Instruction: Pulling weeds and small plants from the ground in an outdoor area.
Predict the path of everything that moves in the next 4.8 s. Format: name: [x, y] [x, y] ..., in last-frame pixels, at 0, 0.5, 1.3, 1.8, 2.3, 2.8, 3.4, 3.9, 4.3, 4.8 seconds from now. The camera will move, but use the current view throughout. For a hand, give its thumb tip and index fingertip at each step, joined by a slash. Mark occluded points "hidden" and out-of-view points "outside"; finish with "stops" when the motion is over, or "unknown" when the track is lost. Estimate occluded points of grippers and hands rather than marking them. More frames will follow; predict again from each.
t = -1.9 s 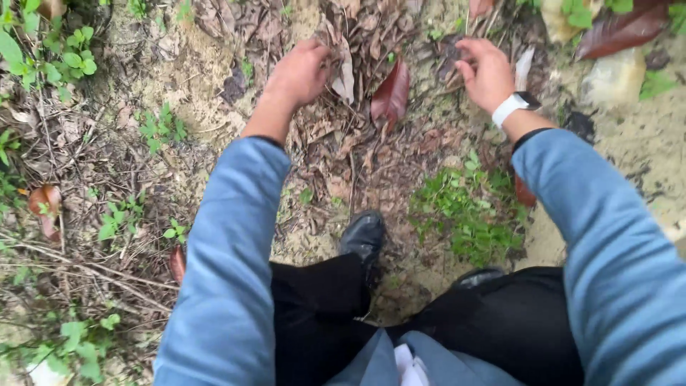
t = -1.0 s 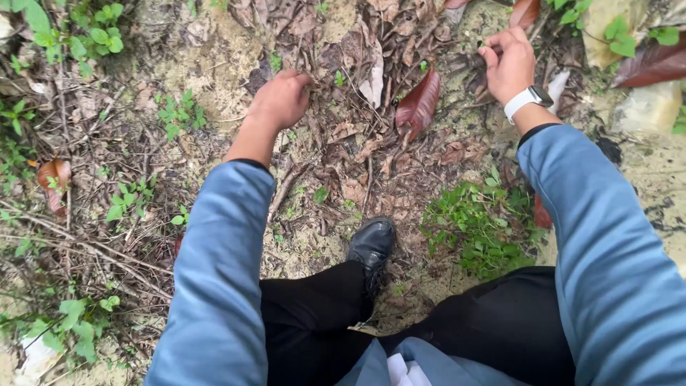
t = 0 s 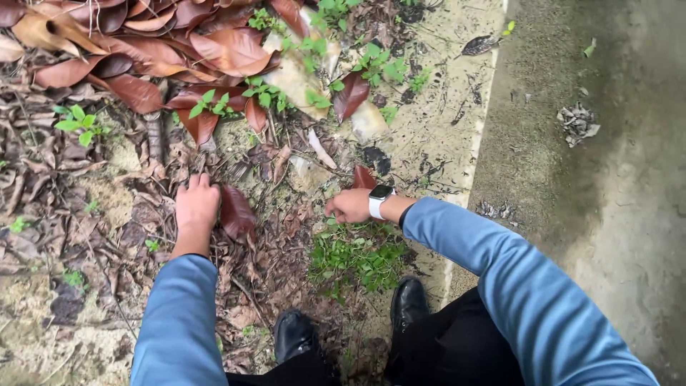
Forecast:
small broad-leaved weed: [211, 104] [211, 104] [211, 104] [211, 104] [211, 104] [181, 97] [247, 92] [314, 205] hidden hidden
long red-brown leaf: [255, 113] [255, 113] [255, 113] [255, 113] hidden hidden [228, 102] [232, 166] stops
left hand: [212, 196]/[211, 193] [208, 197]/[206, 190] [265, 256]/[281, 212] [181, 240]/[162, 203] [8, 371]/outside outside outside outside outside outside
right hand: [338, 222]/[327, 215] [343, 221]/[335, 214] [319, 221]/[310, 215] [267, 155]/[260, 147] [193, 132]/[193, 113] [185, 102]/[188, 99] [248, 96]/[243, 81] [322, 207]/[317, 198] [252, 259]/[237, 252] [232, 320]/[222, 316]

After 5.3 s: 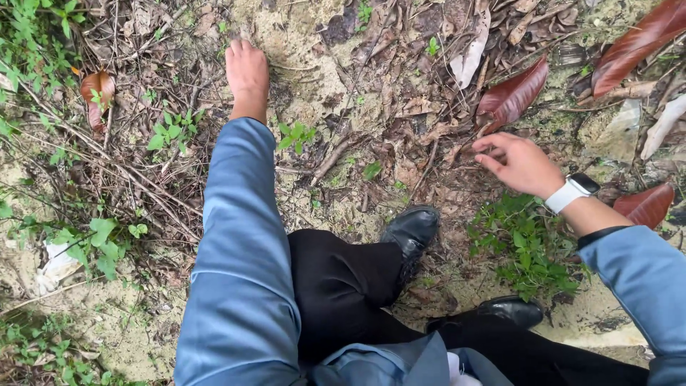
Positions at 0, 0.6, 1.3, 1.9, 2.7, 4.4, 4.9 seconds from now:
left hand: [257, 59]/[249, 60] [490, 162]/[500, 140] [306, 137]/[299, 111] [323, 138]/[316, 141] [444, 133]/[467, 109] [357, 51]/[377, 23] [350, 36]/[357, 30]
right hand: [478, 160]/[475, 147] [480, 164]/[471, 118] [505, 197]/[499, 166] [499, 209]/[489, 191] [536, 238]/[533, 196] [501, 221]/[499, 200] [505, 219]/[503, 200]

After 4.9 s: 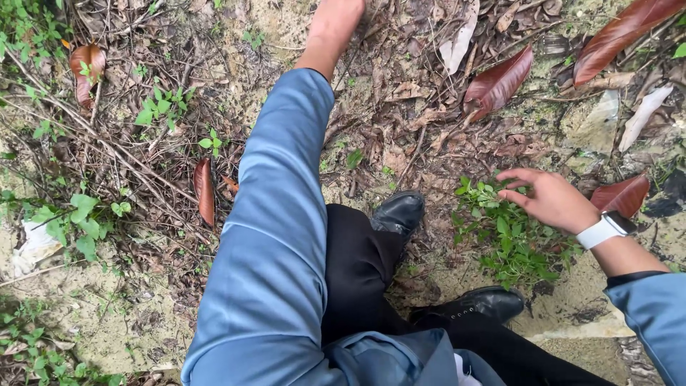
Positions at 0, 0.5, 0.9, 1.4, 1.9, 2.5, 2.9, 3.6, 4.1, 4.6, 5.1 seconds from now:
tiny green sprig: hidden hidden hidden hidden hidden hidden hidden [393, 133] [438, 133] hidden hidden
right hand: [500, 196]/[498, 178] [505, 196]/[501, 179] [496, 161]/[500, 125] [487, 182]/[482, 169] [473, 196]/[470, 169] [417, 190]/[411, 179] [387, 192]/[396, 178] [405, 160]/[408, 153] [447, 135]/[446, 125] [566, 130]/[575, 102] [541, 154]/[545, 134]

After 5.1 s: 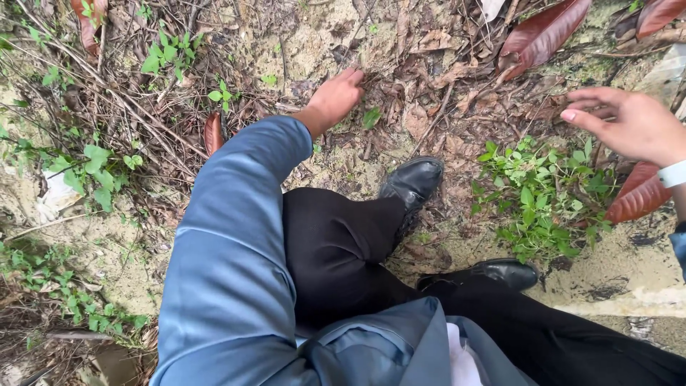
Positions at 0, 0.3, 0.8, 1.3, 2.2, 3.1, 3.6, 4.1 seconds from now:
left hand: [346, 100]/[353, 98] [345, 105]/[351, 100] [348, 105]/[349, 104] [331, 118]/[339, 113] [393, 82]/[384, 81] [380, 43]/[382, 24] [371, 45]/[384, 30] [497, 175]/[535, 151]
right hand: [565, 118]/[570, 98] [563, 118]/[570, 100] [567, 115]/[570, 98] [563, 119]/[566, 101] [556, 125]/[558, 107] [575, 145]/[579, 130] [571, 147]/[571, 132] [611, 139]/[606, 131]

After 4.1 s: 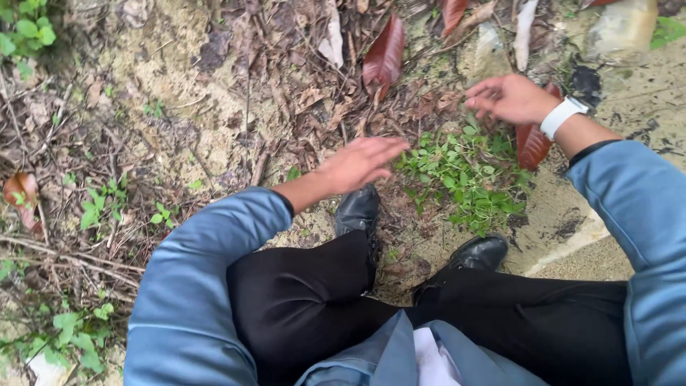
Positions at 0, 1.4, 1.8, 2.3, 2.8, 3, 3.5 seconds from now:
long-stemmed leafy weed: hidden outside [424, 52] [420, 128] [387, 168] [416, 102] [371, 111]
curled yellow-brown leaf: hidden hidden hidden hidden [471, 77] [521, 76] [521, 76]
left hand: [391, 177]/[408, 144] [377, 43]/[394, 1] [419, 67]/[443, 44] [415, 115]/[417, 121] [428, 155]/[442, 155] [422, 134]/[436, 171] [356, 106]/[356, 108]
right hand: [470, 103]/[467, 98] [463, 4]/outside [418, 85]/[412, 80] [417, 128]/[423, 137] [404, 152]/[422, 188] [435, 73]/[433, 109] [516, 60]/[512, 69]

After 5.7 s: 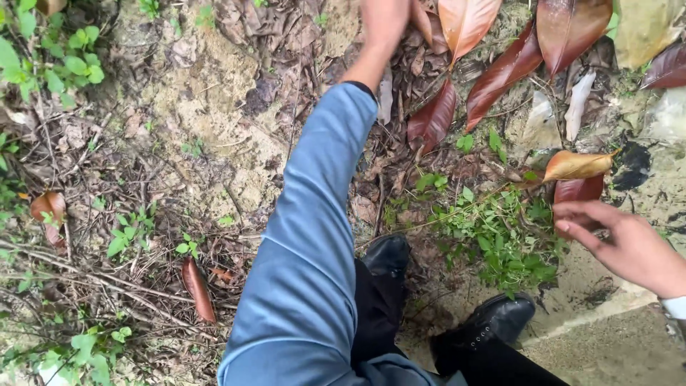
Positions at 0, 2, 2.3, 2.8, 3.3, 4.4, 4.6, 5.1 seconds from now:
right hand: [556, 231]/[554, 210] [516, 211]/[509, 200] [515, 214]/[508, 203] [515, 211]/[508, 203] [509, 203]/[502, 193] [501, 201]/[497, 198] [500, 209]/[498, 211] [575, 210]/[568, 209]

